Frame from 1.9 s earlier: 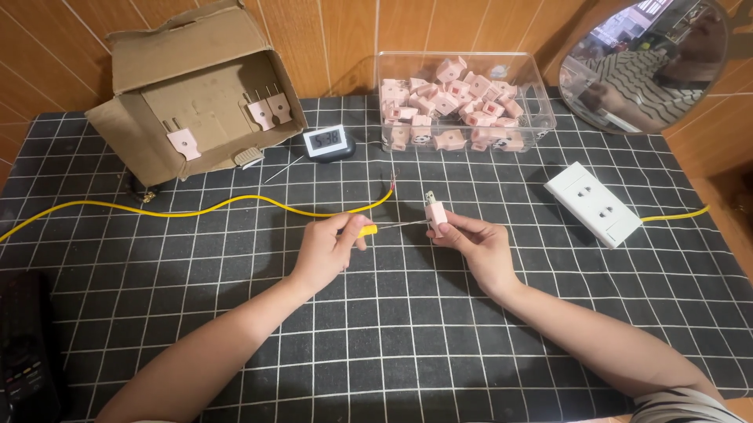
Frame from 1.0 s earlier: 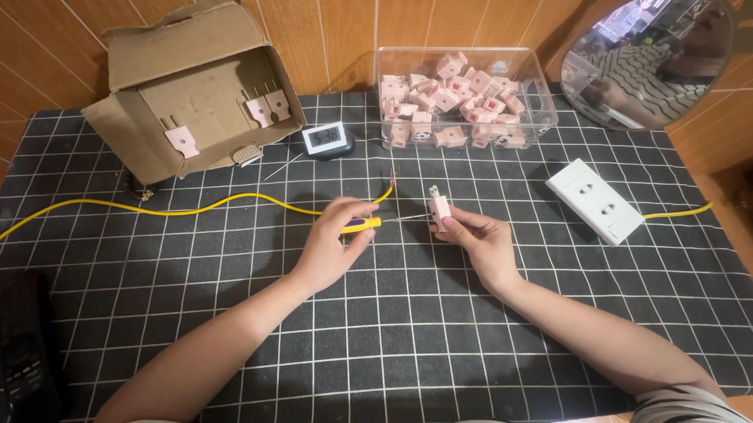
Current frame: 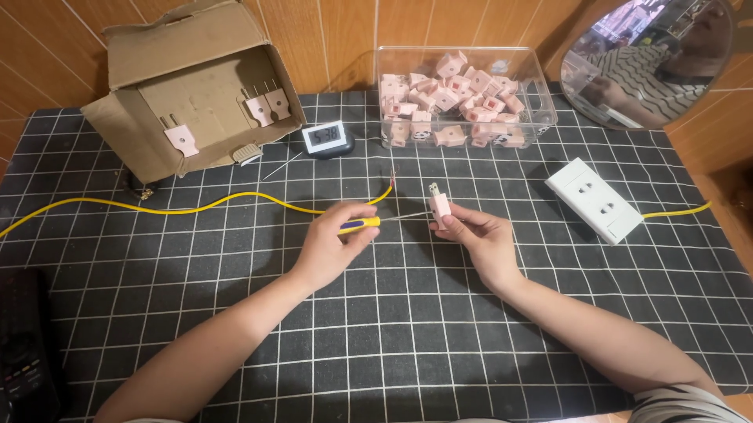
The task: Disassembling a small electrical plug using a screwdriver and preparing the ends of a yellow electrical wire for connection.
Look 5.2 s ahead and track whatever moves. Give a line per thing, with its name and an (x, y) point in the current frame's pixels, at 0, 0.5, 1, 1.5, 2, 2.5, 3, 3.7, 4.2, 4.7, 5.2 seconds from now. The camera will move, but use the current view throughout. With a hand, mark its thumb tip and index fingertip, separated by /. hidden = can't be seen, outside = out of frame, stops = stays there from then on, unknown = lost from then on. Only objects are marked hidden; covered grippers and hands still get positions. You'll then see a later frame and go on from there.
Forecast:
yellow-handled screwdriver: (374, 221) (367, 219) (366, 219) (366, 220) (367, 212) (396, 281) (391, 277) (397, 306) (392, 288) stops
pink plug cover half: (437, 207) (443, 196) (438, 196) (438, 207) (440, 193) (413, 251) (407, 255) (412, 289) (408, 265) stops
pink plug base half: (444, 206) (448, 194) (441, 193) (442, 206) (444, 191) (417, 250) (410, 251) (455, 190) (446, 205) (426, 264) (421, 262)
metal plug prong: hidden hidden hidden hidden hidden hidden hidden (456, 168) (451, 183) stops
metal plug prong: hidden hidden hidden hidden hidden hidden hidden (448, 168) (430, 186) stops
left hand: (375, 228)/(375, 207) (361, 213)/(366, 223) (357, 213)/(363, 216) (358, 215)/(365, 218) (358, 215)/(364, 198) (394, 280)/(404, 237) (398, 278)/(397, 238) (393, 312)/(405, 272) (397, 292)/(403, 249) (399, 287)/(399, 249) (401, 286)/(401, 249)
right hand: (442, 214)/(441, 200) (446, 210)/(454, 189) (448, 200)/(447, 191) (457, 197)/(452, 194) (452, 197)/(444, 188) (409, 265)/(402, 255) (423, 248)/(398, 234) (466, 186)/(455, 178) (452, 201)/(437, 200) (424, 266)/(416, 260) (414, 269)/(405, 254)

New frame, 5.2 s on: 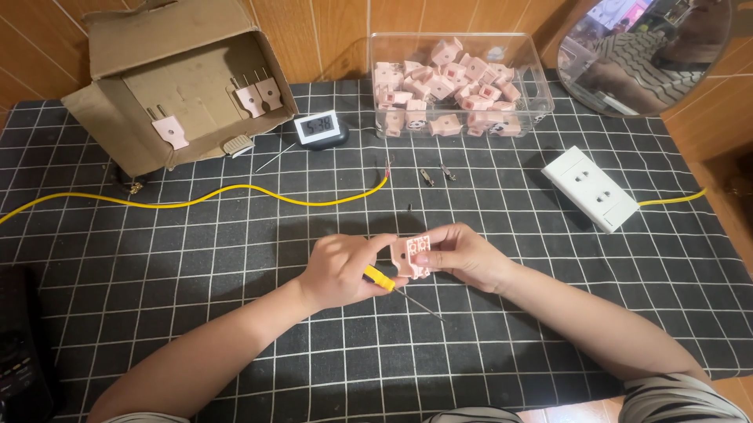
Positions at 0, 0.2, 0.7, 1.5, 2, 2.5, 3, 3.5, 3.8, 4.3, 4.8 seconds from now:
yellow-handled screwdriver: (389, 286) (392, 287) (389, 272) (389, 270) (388, 270) (388, 269) (386, 267) (363, 218) (370, 212) (375, 217) (376, 219)
pink plug cover half: (400, 256) (400, 256) (495, 183) (496, 180) (498, 178) stops
pink plug base half: (418, 254) (417, 253) (498, 176) (497, 174) (500, 173) stops
metal plug prong: (448, 174) (448, 174) (448, 174) (448, 174) (448, 174) (454, 186) (459, 193) (426, 224) (437, 226) (439, 206) (439, 207)
left hand: (398, 279)/(398, 242) (401, 279)/(401, 240) (392, 267)/(396, 226) (389, 268)/(397, 228) (392, 266)/(398, 228) (393, 266)/(399, 229) (386, 267)/(396, 239) (375, 229)/(367, 198) (367, 217)/(371, 205) (373, 223)/(377, 210) (371, 221)/(377, 214)
right hand: (411, 261)/(401, 247) (411, 260)/(403, 243) (494, 179)/(498, 171) (482, 185)/(506, 144) (470, 185)/(460, 155) (459, 202)/(456, 195) (465, 198)/(464, 194) (431, 227)/(420, 215) (441, 218)/(435, 212) (447, 201)/(443, 203) (444, 202)/(442, 203)

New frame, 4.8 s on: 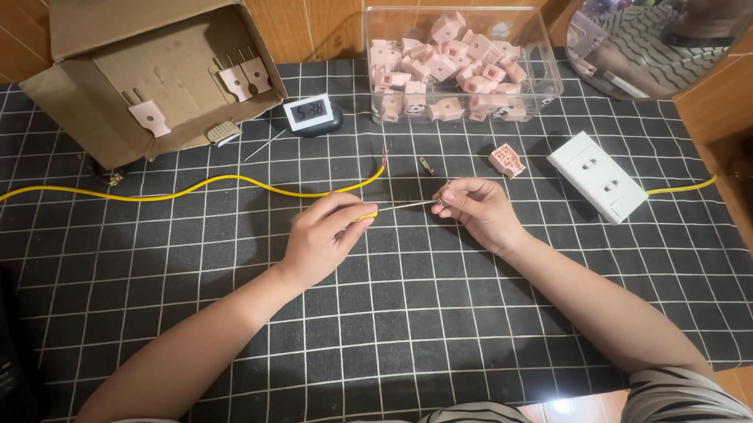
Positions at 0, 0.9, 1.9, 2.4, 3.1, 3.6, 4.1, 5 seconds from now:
metal plug prong: (427, 166) (427, 166) (427, 166) (427, 166) (427, 166) (427, 166) (433, 179) (443, 184)
left hand: (368, 215)/(375, 208) (371, 219)/(372, 190) (374, 220)/(374, 201) (367, 206)/(367, 197) (372, 218)/(376, 207) (366, 207)/(367, 200) stops
right hand: (445, 192)/(443, 193) (443, 195)/(444, 194) (443, 198)/(442, 194) (449, 188)/(448, 189) (445, 193)/(446, 193) (437, 210)/(439, 195) (433, 201)/(437, 187) (442, 201)/(442, 192)

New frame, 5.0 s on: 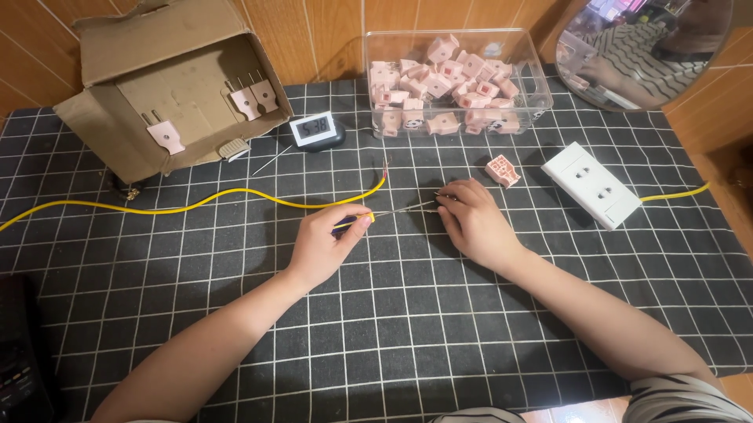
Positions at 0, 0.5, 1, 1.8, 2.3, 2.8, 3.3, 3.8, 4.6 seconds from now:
left hand: (368, 217)/(371, 209) (368, 217)/(371, 211) (368, 217)/(371, 210) (368, 217)/(372, 207) (370, 220)/(376, 209) (370, 226)/(376, 213) (368, 229)/(382, 230) (371, 227)/(378, 209) (370, 222)/(375, 213)

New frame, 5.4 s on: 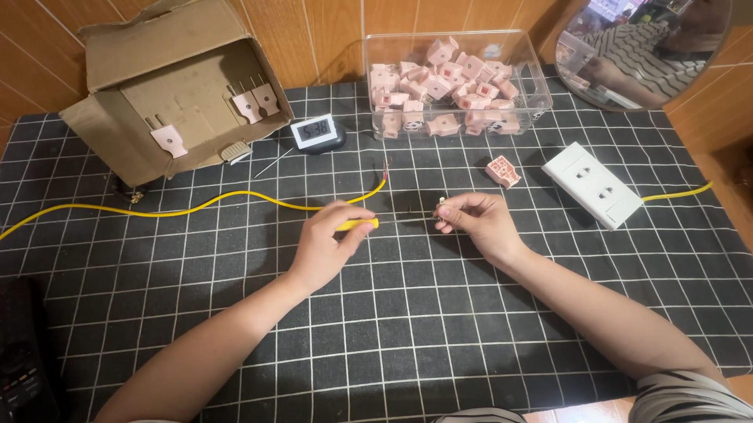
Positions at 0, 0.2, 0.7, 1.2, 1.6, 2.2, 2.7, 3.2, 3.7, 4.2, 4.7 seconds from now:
yellow-handled screwdriver: (375, 222) (371, 226) (394, 263) (401, 270) stops
metal plug prong: (440, 209) (439, 209) (452, 191) (451, 192) (451, 192) (440, 209) (424, 231) (424, 237) (423, 234) stops
yellow electrical wire: (200, 207) (200, 207) (200, 207) (200, 210) (203, 215) (210, 226) (218, 230) stops
left hand: (371, 221)/(375, 212) (362, 217)/(366, 218) (397, 265)/(394, 255) (356, 229)/(363, 216) (362, 230)/(370, 217) (376, 235)/(382, 224) (382, 250)/(395, 240) (382, 250)/(395, 243) (384, 252)/(396, 244) stops
right hand: (438, 209)/(436, 205) (436, 209)/(435, 205) (451, 188)/(449, 186) (449, 188)/(448, 187) (451, 190)/(447, 187) (445, 201)/(438, 199) (433, 223)/(426, 219) (426, 233)/(422, 228) (426, 228)/(420, 223) stops

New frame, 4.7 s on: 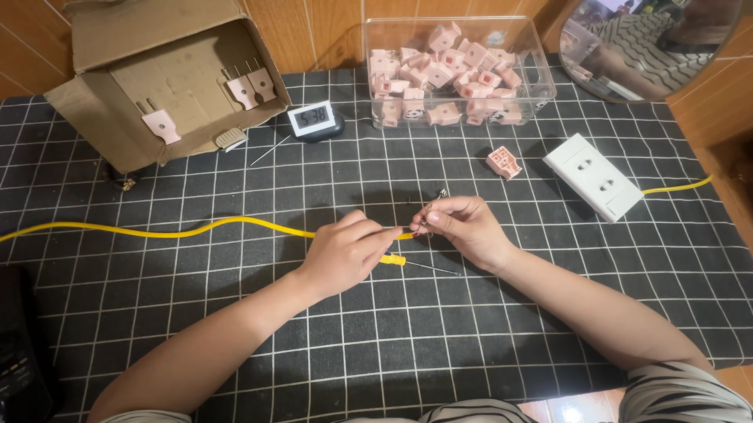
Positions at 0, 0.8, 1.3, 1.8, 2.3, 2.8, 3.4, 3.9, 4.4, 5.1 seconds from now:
yellow-handled screwdriver: (401, 261) (371, 209) (371, 212) (373, 209) (375, 211) (379, 223) (367, 213) (370, 218) (376, 216) (369, 235)
metal plug prong: (424, 221) (438, 193) (436, 199) (436, 197) (434, 198) (430, 205) (437, 196) (437, 199) (437, 201) (422, 165)
yellow electrical wire: (214, 223) (227, 231) (230, 229) (229, 228) (228, 229) (226, 228) (226, 233) (229, 231) (228, 233) (228, 242)
left hand: (386, 245)/(397, 236) (370, 217)/(365, 203) (363, 213)/(362, 212) (367, 219)/(370, 217) (367, 220)/(378, 215) (375, 228)/(372, 214) (360, 209)/(367, 207) (367, 217)/(370, 211) (373, 224)/(384, 212) (377, 238)/(376, 230)
right hand: (427, 214)/(420, 211) (442, 186)/(438, 178) (440, 190)/(435, 185) (438, 192)/(434, 187) (437, 192)/(432, 187) (431, 197)/(429, 192) (440, 193)/(434, 187) stops

